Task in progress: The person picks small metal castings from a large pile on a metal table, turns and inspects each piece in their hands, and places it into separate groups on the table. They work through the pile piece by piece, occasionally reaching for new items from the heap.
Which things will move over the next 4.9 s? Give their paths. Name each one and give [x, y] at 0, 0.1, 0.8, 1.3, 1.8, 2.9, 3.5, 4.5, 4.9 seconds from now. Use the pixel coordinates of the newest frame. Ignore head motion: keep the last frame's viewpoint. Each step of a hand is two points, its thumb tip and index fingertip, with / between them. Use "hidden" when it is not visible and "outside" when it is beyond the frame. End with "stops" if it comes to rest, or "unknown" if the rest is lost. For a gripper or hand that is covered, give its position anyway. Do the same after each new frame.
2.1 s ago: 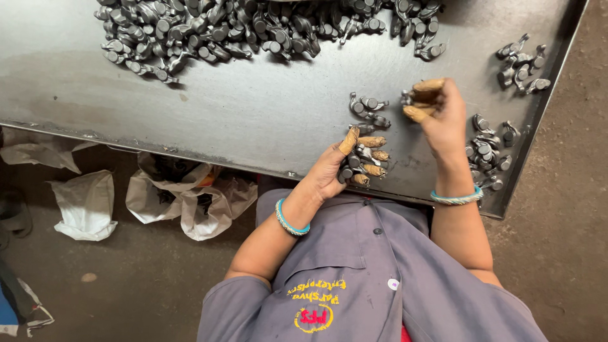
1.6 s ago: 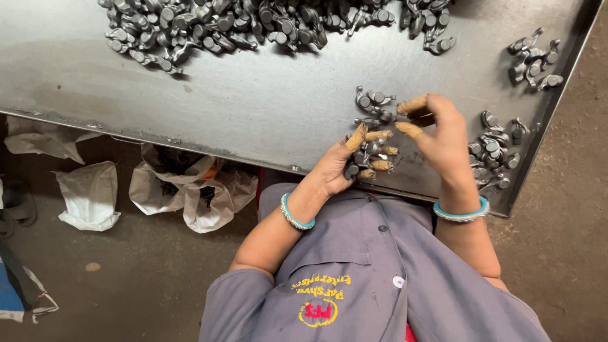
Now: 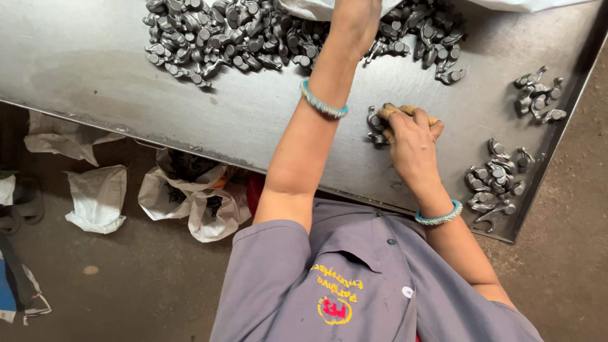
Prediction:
small metal casting: [389, 110] [389, 111] [413, 153] [403, 156] hidden hidden hidden hidden hidden
small metal casting: [374, 120] [374, 120] [383, 152] [385, 145] hidden hidden hidden hidden hidden
small metal casting: hidden hidden hidden hidden hidden [432, 159] [327, 156] hidden hidden
large pile of metal castings: [257, 36] [257, 36] [257, 36] [257, 36] [257, 36] [257, 36] [257, 36] [257, 36] [229, 34]
right hand: [385, 132]/[382, 114] [386, 130]/[384, 117] [426, 161]/[439, 142] [412, 154]/[405, 149] [398, 160]/[403, 153] [441, 149]/[429, 144] [387, 166]/[384, 150] [383, 33]/[378, 21] [236, 64]/[220, 11]

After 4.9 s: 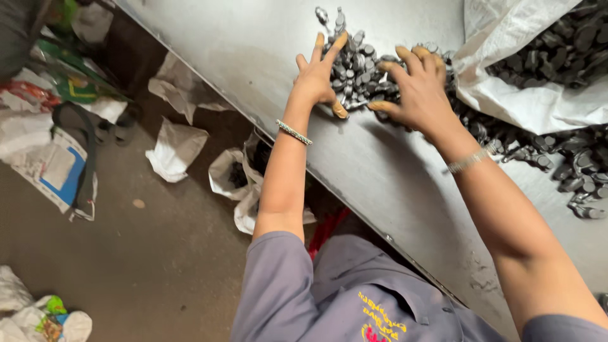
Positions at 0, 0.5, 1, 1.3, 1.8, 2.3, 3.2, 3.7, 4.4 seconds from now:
large pile of metal castings: [366, 76] [370, 119] [452, 185] [491, 187] [485, 196] [481, 192] [484, 184] stops
small cluster of metal castings: hidden [339, 32] [339, 32] [339, 32] [358, 44] hidden hidden hidden hidden
small metal casting: hidden hidden hidden hidden hidden hidden hidden [454, 255] [496, 286]
left hand: [338, 112]/[350, 27] [348, 160]/[353, 89] [407, 226]/[420, 161] [425, 147]/[412, 115] [389, 39]/[377, 21] [399, 196]/[398, 150] [423, 196]/[422, 158] [431, 230]/[425, 201] [453, 264]/[455, 238]
right hand: [366, 107]/[378, 60] [376, 145]/[381, 92] [435, 225]/[446, 174] [467, 255]/[489, 203] [454, 265]/[480, 219] [448, 267]/[479, 233] [442, 230]/[462, 220] [443, 263]/[461, 252] [515, 290]/[497, 273]

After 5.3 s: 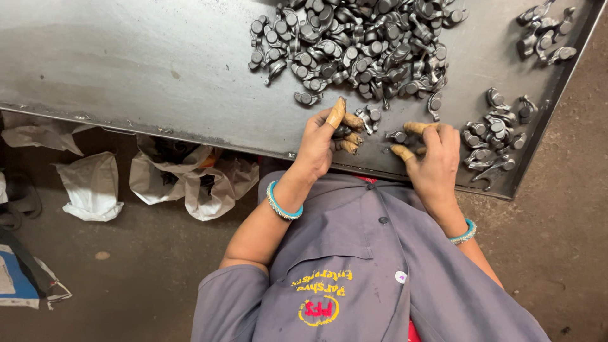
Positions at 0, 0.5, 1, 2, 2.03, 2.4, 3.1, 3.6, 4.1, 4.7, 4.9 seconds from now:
handful of metal castings: [340, 134] [343, 136] [347, 142] [351, 134] [351, 134] [360, 145] [339, 142] [360, 146] [357, 148] [350, 146] [347, 144]
small metal casting: [364, 119] [364, 119] [364, 119] [377, 135] [377, 135] hidden hidden hidden hidden hidden hidden
small metal casting: [374, 114] [374, 114] [374, 114] [407, 138] [407, 138] [377, 143] hidden hidden hidden hidden hidden
small metal casting: hidden hidden hidden hidden hidden hidden hidden hidden hidden [386, 120] [398, 116]
left hand: [339, 107]/[353, 120] [344, 112]/[356, 118] [349, 115]/[361, 123] [370, 133]/[372, 121] [369, 132]/[371, 121] [356, 117]/[374, 125] [341, 115]/[356, 118] [352, 115]/[376, 123] [350, 118]/[379, 127] [346, 113]/[377, 125] [341, 112]/[377, 126]
right hand: [397, 149]/[410, 128] [411, 142]/[417, 125] [383, 127]/[378, 104] [421, 133]/[419, 122] [421, 133]/[419, 122] [393, 130]/[396, 122] [382, 137]/[401, 119] [387, 120]/[395, 108] [383, 108]/[395, 99] [394, 128]/[399, 116] [401, 128]/[412, 113]

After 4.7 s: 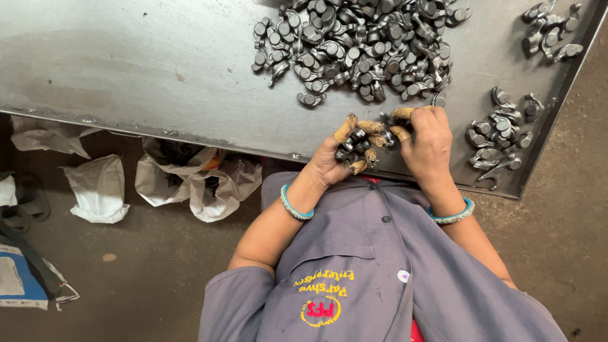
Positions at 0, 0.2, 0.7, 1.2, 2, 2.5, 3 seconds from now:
small metal casting: [389, 120] [402, 116] [387, 144] hidden hidden hidden hidden
small metal casting: [439, 100] [439, 100] [439, 100] [439, 100] [439, 100] [410, 124] [416, 130]
right hand: [398, 128]/[403, 115] [406, 128]/[416, 113] [411, 133]/[406, 125] [391, 143]/[403, 127] [420, 127]/[417, 113] [403, 143]/[419, 121] [425, 131]/[435, 117]

